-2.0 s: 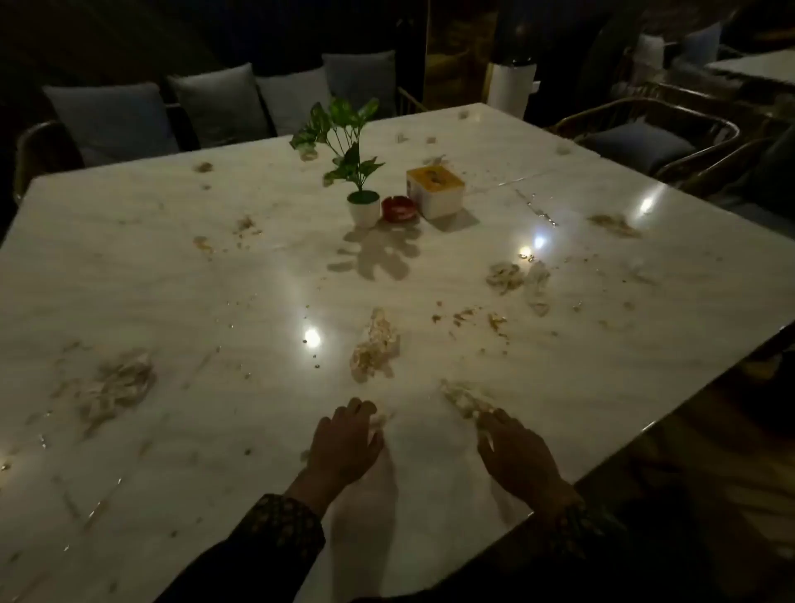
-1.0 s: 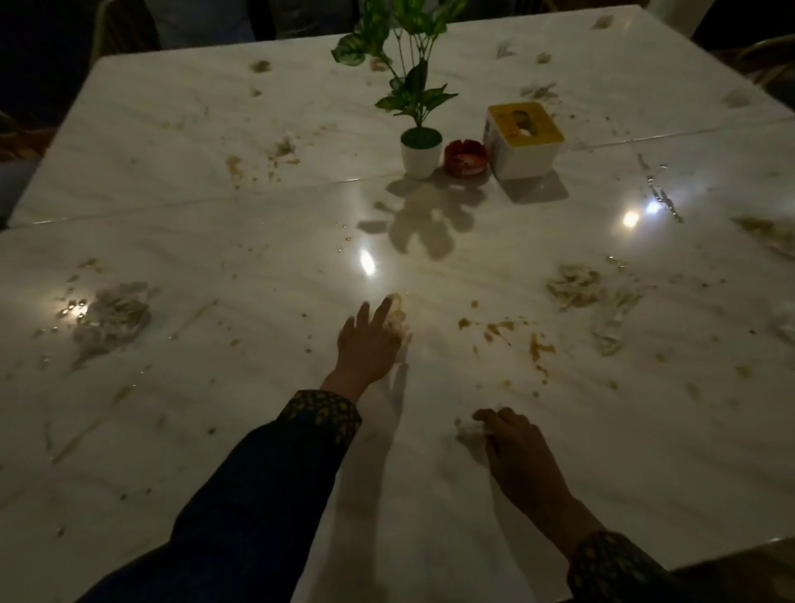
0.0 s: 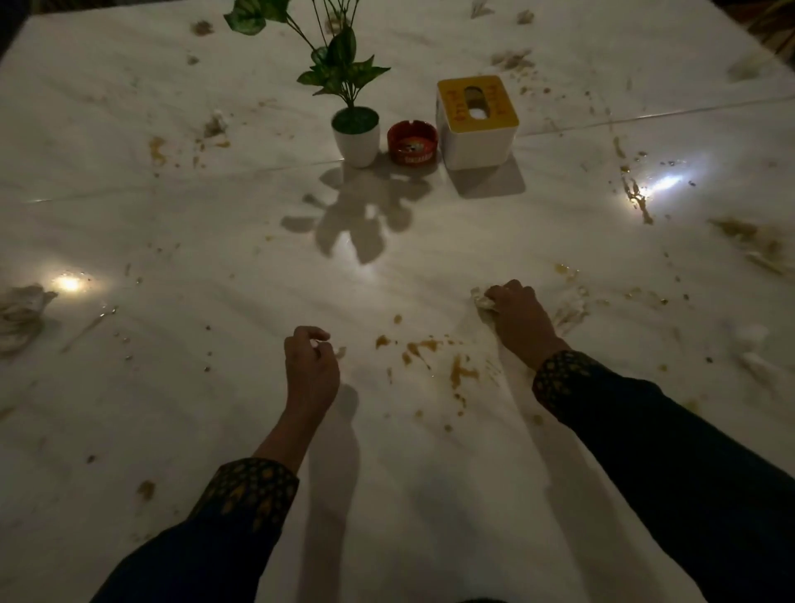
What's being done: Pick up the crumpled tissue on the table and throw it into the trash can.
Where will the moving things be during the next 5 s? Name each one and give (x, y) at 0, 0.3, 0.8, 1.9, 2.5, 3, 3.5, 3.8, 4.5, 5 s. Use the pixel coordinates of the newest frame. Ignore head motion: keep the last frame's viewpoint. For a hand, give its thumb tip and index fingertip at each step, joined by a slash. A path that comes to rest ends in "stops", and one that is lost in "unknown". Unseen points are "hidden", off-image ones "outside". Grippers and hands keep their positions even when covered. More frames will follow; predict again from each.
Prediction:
crumpled brown-stained tissue: (319, 344) (341, 342) (481, 435) outside outside outside hidden hidden hidden hidden
crumpled stained tissue: (484, 300) (490, 326) (590, 516) outside outside outside outside hidden hidden hidden
left hand: (318, 344)/(325, 336) (343, 348)/(355, 348) (483, 449)/(484, 461) outside outside outside outside outside outside outside/(758, 440)
right hand: (490, 308)/(490, 297) (504, 333)/(494, 328) (570, 517)/(570, 521) outside outside outside outside outside outside outside

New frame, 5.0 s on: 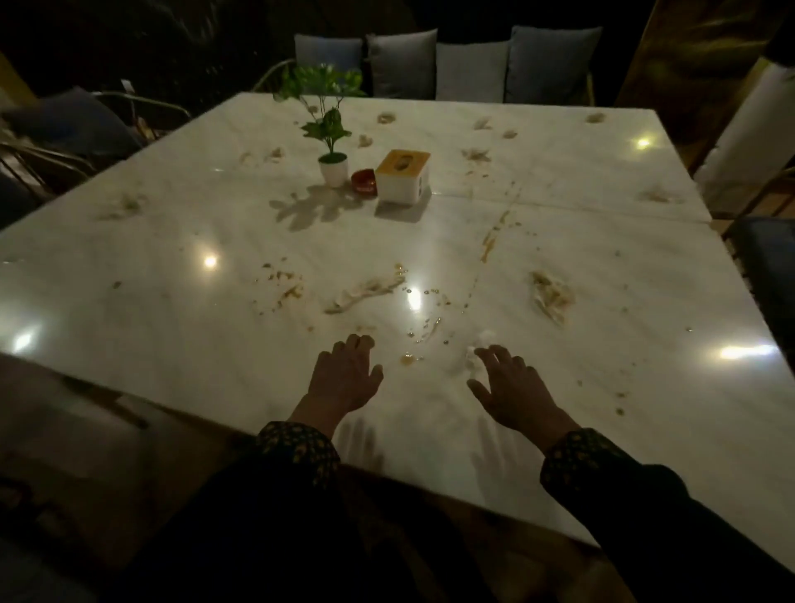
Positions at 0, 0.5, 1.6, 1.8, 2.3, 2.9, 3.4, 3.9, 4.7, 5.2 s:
long twisted tissue: (364, 292) (364, 292) (377, 290) (400, 295) (474, 310) (749, 571) outside outside outside hidden
crumpled brown-stained tissue: (550, 296) (550, 296) (490, 283) (484, 303) (536, 331) outside outside outside hidden hidden
left hand: (382, 364)/(371, 342) (390, 349)/(380, 334) (400, 271)/(368, 272) (402, 289)/(400, 288) (465, 303)/(473, 300) (766, 577)/(776, 580) outside outside outside outside
right hand: (469, 381)/(478, 348) (481, 351)/(478, 350) (486, 295)/(485, 285) (485, 315)/(480, 306) (531, 328)/(530, 317) outside outside outside outside outside

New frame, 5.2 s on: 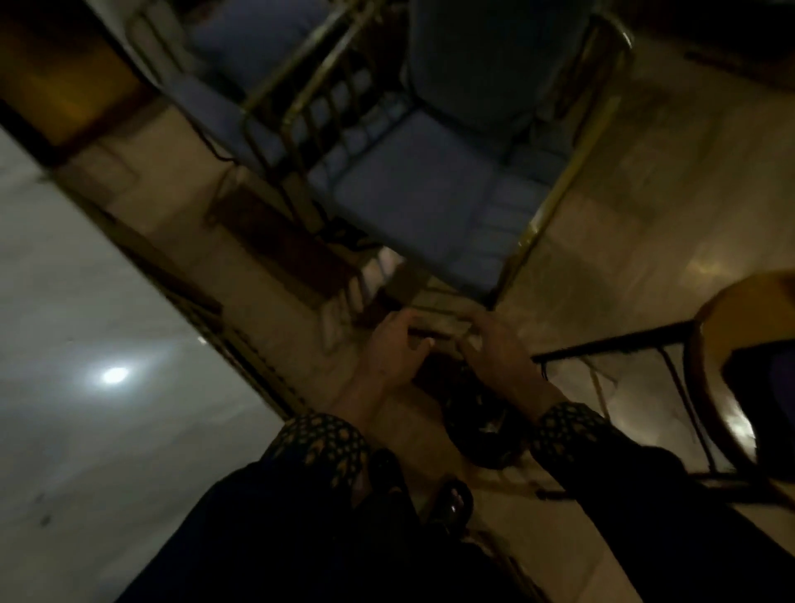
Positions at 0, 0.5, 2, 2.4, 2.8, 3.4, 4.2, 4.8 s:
left hand: (430, 340)/(420, 316) (134, 310)/(115, 295) outside outside outside outside outside outside
right hand: (456, 339)/(460, 322) (179, 275)/(172, 247) outside outside outside outside outside outside

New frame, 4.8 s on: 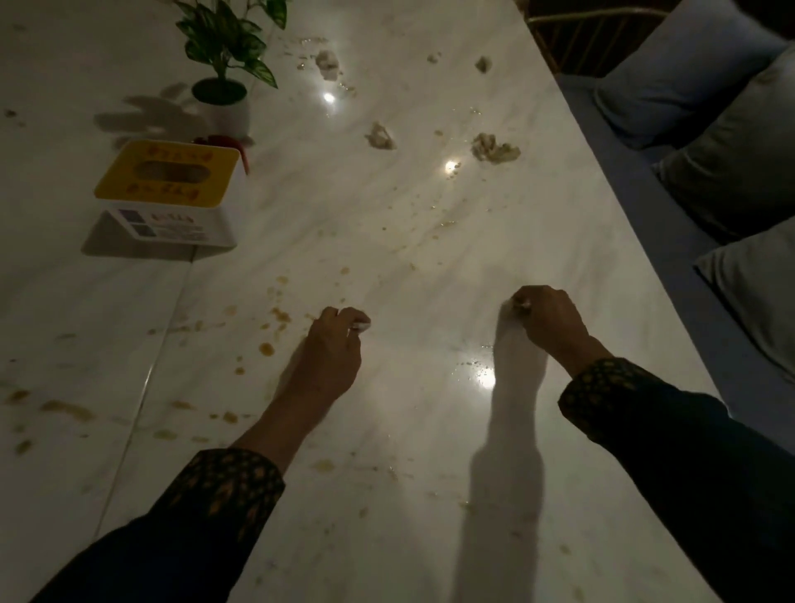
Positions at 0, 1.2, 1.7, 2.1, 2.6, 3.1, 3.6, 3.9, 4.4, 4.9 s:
crumpled white tissue: (520, 303) outside hidden hidden hidden outside hidden hidden hidden hidden
crumpled stained tissue: (359, 324) outside outside hidden hidden outside hidden hidden hidden hidden
left hand: (346, 332)/(364, 324) outside unknown
right hand: (524, 312)/(514, 306) outside unknown

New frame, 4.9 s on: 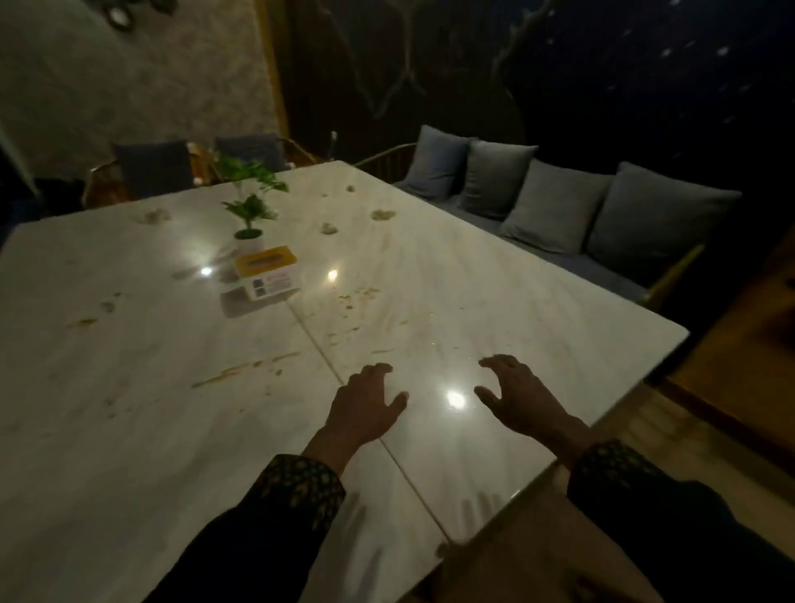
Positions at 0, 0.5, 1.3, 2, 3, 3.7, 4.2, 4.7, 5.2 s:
left hand: (407, 391)/(390, 365) (598, 347)/(579, 328) (620, 289)/(601, 283) (598, 232)/(575, 231) (537, 220)/(516, 221) (508, 232)/(488, 235) (457, 216)/(442, 220) (426, 213)/(413, 218) (357, 214)/(343, 217)
right hand: (477, 391)/(482, 363) (673, 366)/(674, 346) (671, 284)/(662, 271) (605, 229)/(590, 221) (538, 210)/(519, 200) (505, 223)/(487, 214) (450, 210)/(434, 204) (421, 203)/(407, 196) (390, 218)/(377, 224)

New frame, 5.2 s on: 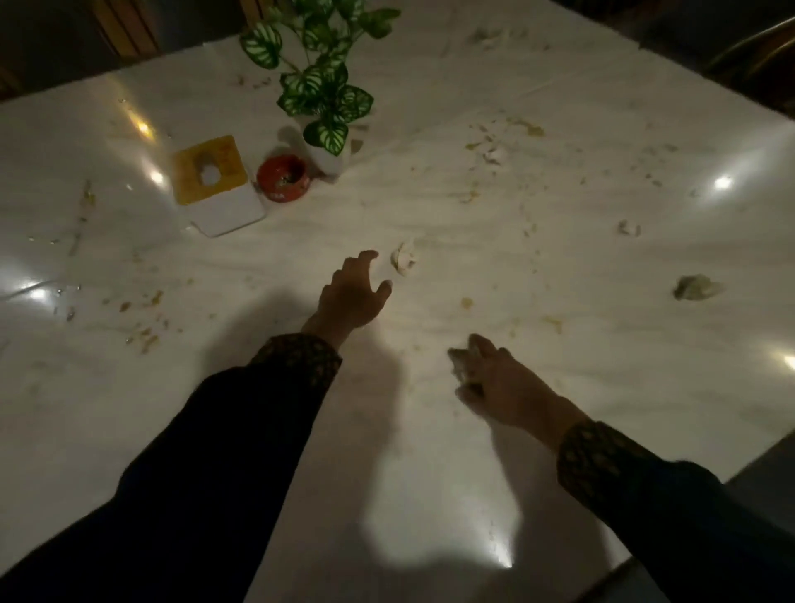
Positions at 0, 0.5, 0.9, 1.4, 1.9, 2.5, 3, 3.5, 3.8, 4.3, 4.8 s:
crumpled brown-stained tissue: (472, 369) (546, 351) (662, 306) (676, 300) (704, 281) (556, 179) (486, 170) (487, 191) (431, 233) (260, 376) (150, 450)
white tissue wad: (404, 257) (439, 275) (511, 256) (568, 226) (632, 225) (494, 191) (427, 216) (434, 227) (377, 274) (169, 454) (63, 531)
small dark-stained tissue wad: (697, 288) (697, 288) (674, 299) hidden hidden hidden hidden hidden hidden hidden hidden
left hand: (389, 286)/(374, 255) (443, 275)/(444, 277) (526, 270)/(517, 248) (583, 233)/(575, 216) (643, 239)/(640, 222) (501, 183)/(498, 171) (436, 204)/(429, 204) (447, 223)/(437, 213) (388, 270)/(377, 259) (176, 457)/(165, 439) (61, 543)/(51, 524)
right hand: (461, 388)/(453, 356) (566, 361)/(550, 340) (688, 306)/(676, 300) (704, 298)/(686, 295) (727, 280)/(708, 267) (568, 187)/(559, 174) (498, 163)/(483, 159) (503, 185)/(494, 177) (446, 226)/(434, 218) (270, 364)/(256, 362) (154, 449)/(166, 441)

